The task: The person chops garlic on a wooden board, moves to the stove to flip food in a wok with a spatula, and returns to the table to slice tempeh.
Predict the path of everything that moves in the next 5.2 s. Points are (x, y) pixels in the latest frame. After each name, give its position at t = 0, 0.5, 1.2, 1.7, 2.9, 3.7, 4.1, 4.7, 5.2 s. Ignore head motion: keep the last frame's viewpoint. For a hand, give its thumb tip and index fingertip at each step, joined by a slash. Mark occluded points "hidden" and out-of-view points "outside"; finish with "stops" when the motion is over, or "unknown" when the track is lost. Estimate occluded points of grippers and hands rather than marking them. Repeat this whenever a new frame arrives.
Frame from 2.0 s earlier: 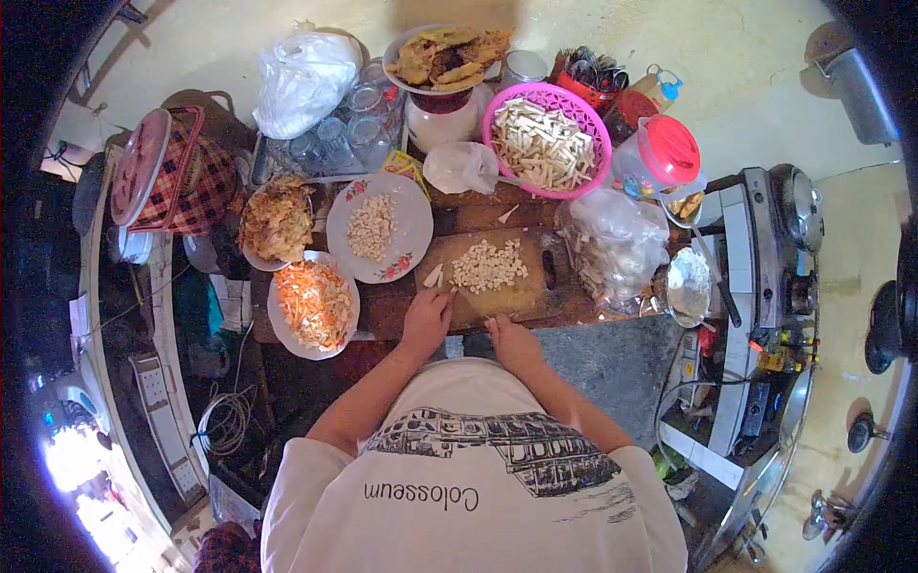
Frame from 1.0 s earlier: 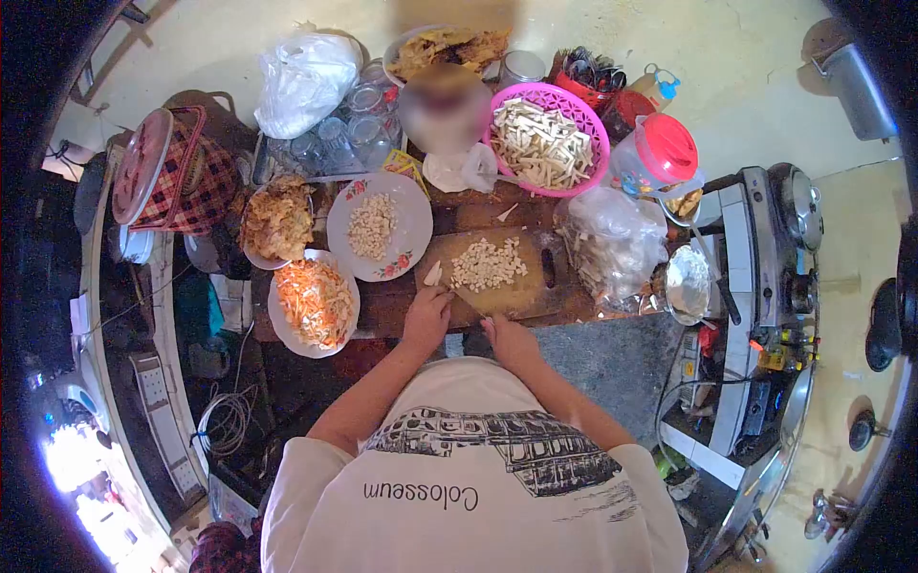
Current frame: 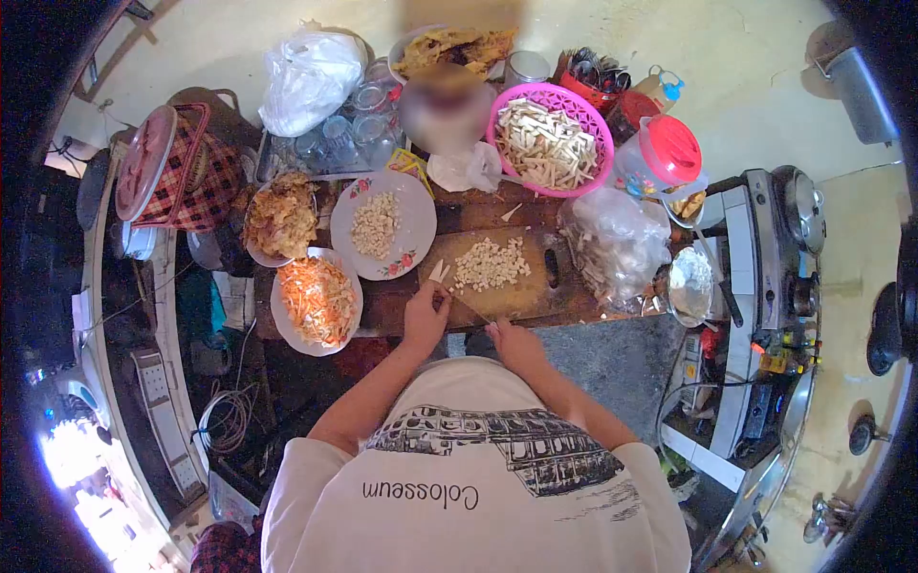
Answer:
left hand: (448, 299)/(442, 293) (443, 297)/(434, 291) (443, 285)/(436, 269) (440, 301)/(436, 284) (434, 299)/(439, 283) (435, 300)/(438, 292) stops
right hand: (490, 329)/(502, 328) (492, 332)/(504, 333) (494, 330)/(505, 332) (493, 325)/(502, 329) (477, 313)/(487, 318) (475, 319)/(489, 322) stops

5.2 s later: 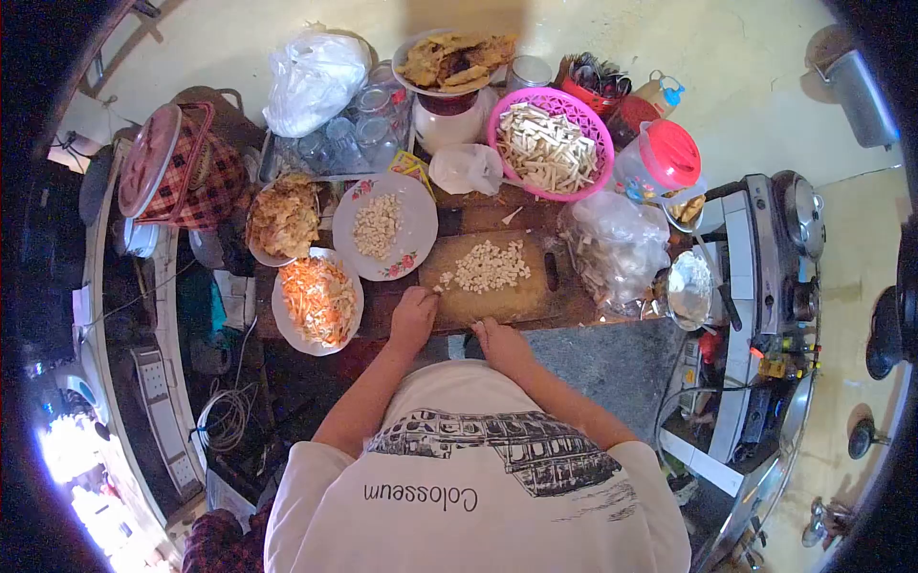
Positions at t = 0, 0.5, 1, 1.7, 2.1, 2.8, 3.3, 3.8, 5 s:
kitchen knife: (459, 311) (459, 308) (468, 312) (459, 312) (461, 312) (456, 314) (470, 308) (525, 300) (564, 280)
left hand: (435, 307)/(436, 298) (437, 306)/(436, 298) (435, 303)/(430, 291) (435, 305)/(433, 298) (433, 303)/(431, 296) (427, 301)/(427, 297) (436, 293)/(432, 292) (467, 284)/(462, 278) (533, 122)/(528, 114)
right hand: (476, 327)/(489, 329) (471, 322)/(484, 324) (479, 326)/(491, 330) (469, 325)/(485, 329) (471, 323)/(484, 327) (469, 327)/(483, 329) (480, 323)/(491, 328) (531, 318)/(532, 325) (576, 306)/(576, 310)

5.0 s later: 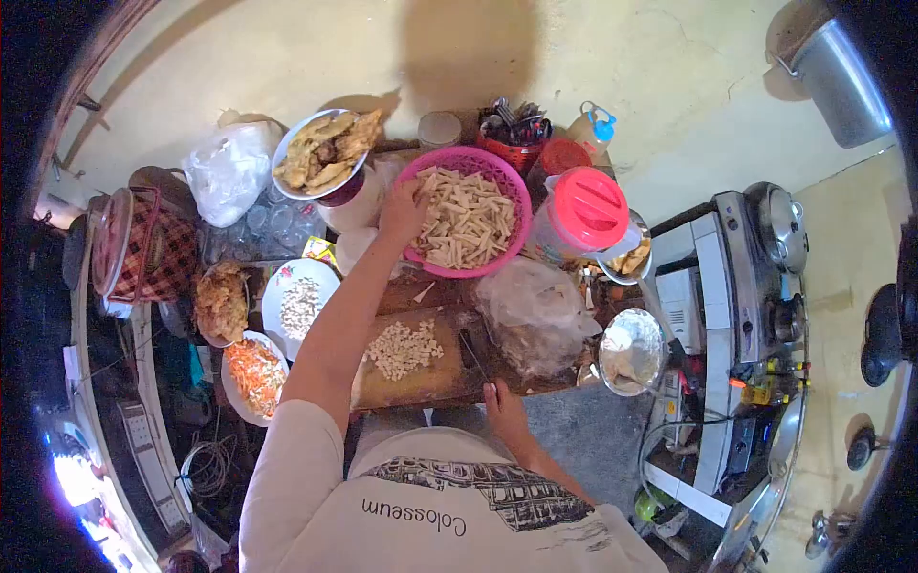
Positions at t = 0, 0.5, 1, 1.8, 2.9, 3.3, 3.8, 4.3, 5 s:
kitchen knife: (476, 358) (382, 394) (387, 387) (384, 392) (383, 386) (381, 389) (379, 388) (379, 392) (379, 385)
pale tempeh strip: hidden (338, 316) (356, 373) stops
left hand: (427, 196)/(424, 186) (340, 325)/(342, 317) (353, 384)/(349, 372) (356, 389)/(356, 377) stops
right hand: (487, 387)/(493, 387) (393, 401)/(402, 399) (395, 401)/(407, 403) (393, 410)/(406, 409) (392, 401)/(404, 405) (389, 404)/(403, 408) (386, 399)/(401, 404) (388, 408)/(403, 412) (384, 398)/(398, 402)

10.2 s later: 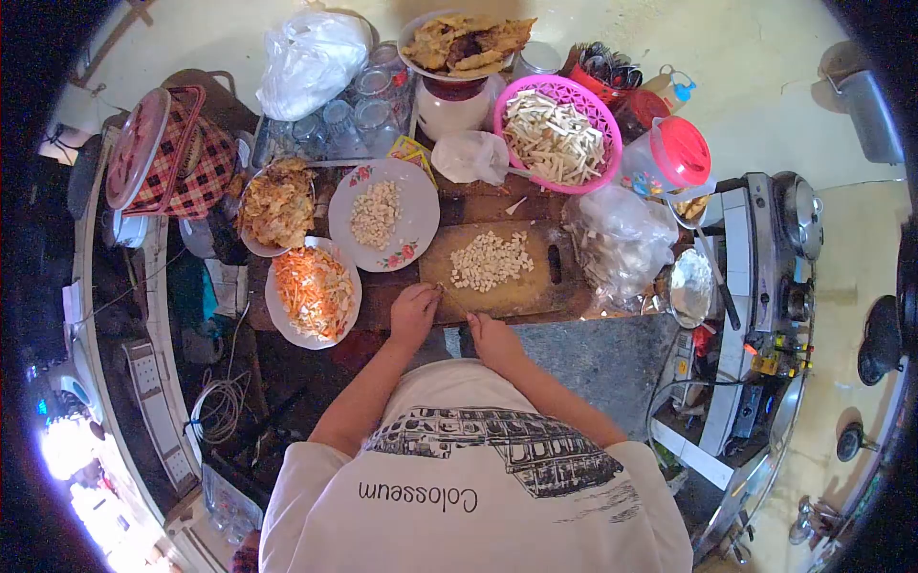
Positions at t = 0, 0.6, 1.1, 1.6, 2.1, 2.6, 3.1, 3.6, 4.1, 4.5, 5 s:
kitchen knife: (460, 305) (457, 301) (467, 308) (468, 310) (462, 308) (457, 302) (456, 307) (451, 303) (490, 303) (555, 291) (567, 276)
left hand: (437, 299)/(436, 293) (439, 299)/(436, 292) (432, 298)/(429, 287) (433, 294)/(431, 286) (432, 292)/(430, 287) (431, 294)/(427, 289) (428, 294)/(427, 289) (433, 296)/(429, 291) (449, 281)/(447, 272) (488, 246)/(490, 232) (551, 130)/(554, 126)
right hand: (471, 318)/(479, 327) (468, 313)/(478, 323) (483, 324)/(488, 329) (483, 323)/(490, 329) (473, 323)/(485, 327) (467, 314)/(478, 321) (470, 320)/(482, 327) (464, 315)/(476, 323) (500, 311)/(503, 317) (554, 313)/(552, 314) (576, 304)/(572, 306)

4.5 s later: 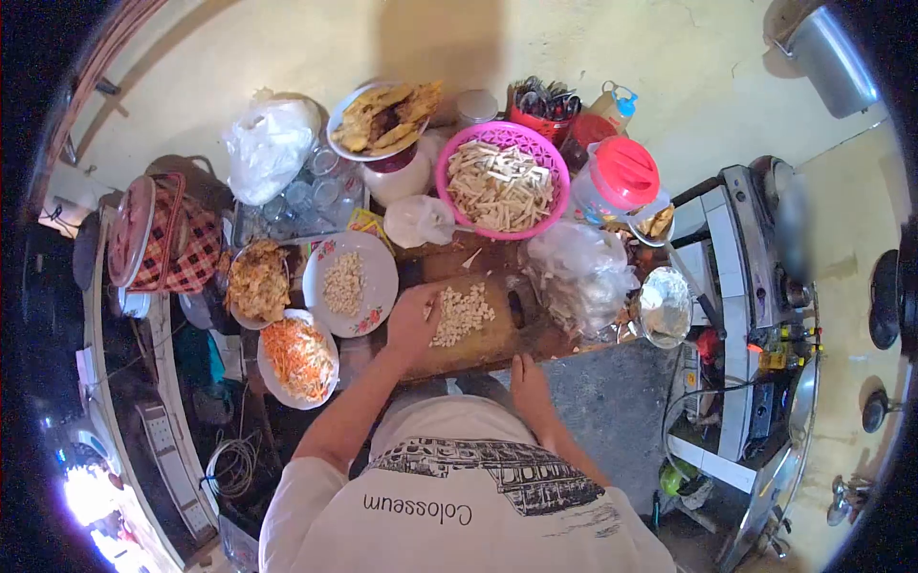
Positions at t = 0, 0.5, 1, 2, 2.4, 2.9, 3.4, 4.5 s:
kitchen knife: (516, 337) (529, 319) (498, 336) (440, 359) (437, 357) (435, 359) (432, 363) (426, 363)
pale tempeh strip: hidden hidden (458, 210) (410, 340) stops
left hand: (436, 306)/(437, 292) (491, 179)/(494, 174) (453, 224)/(446, 214) (406, 354)/(403, 345) (405, 352)/(402, 345) (404, 351)/(401, 345) (401, 354)/(399, 348) (398, 357)/(396, 352)
right hand: (516, 358)/(518, 359) (540, 345)/(539, 347) (507, 347)/(508, 348) (453, 373)/(464, 376) (445, 367)/(456, 371) (447, 372)/(458, 373) (443, 375)/(456, 376) (440, 375)/(453, 374)

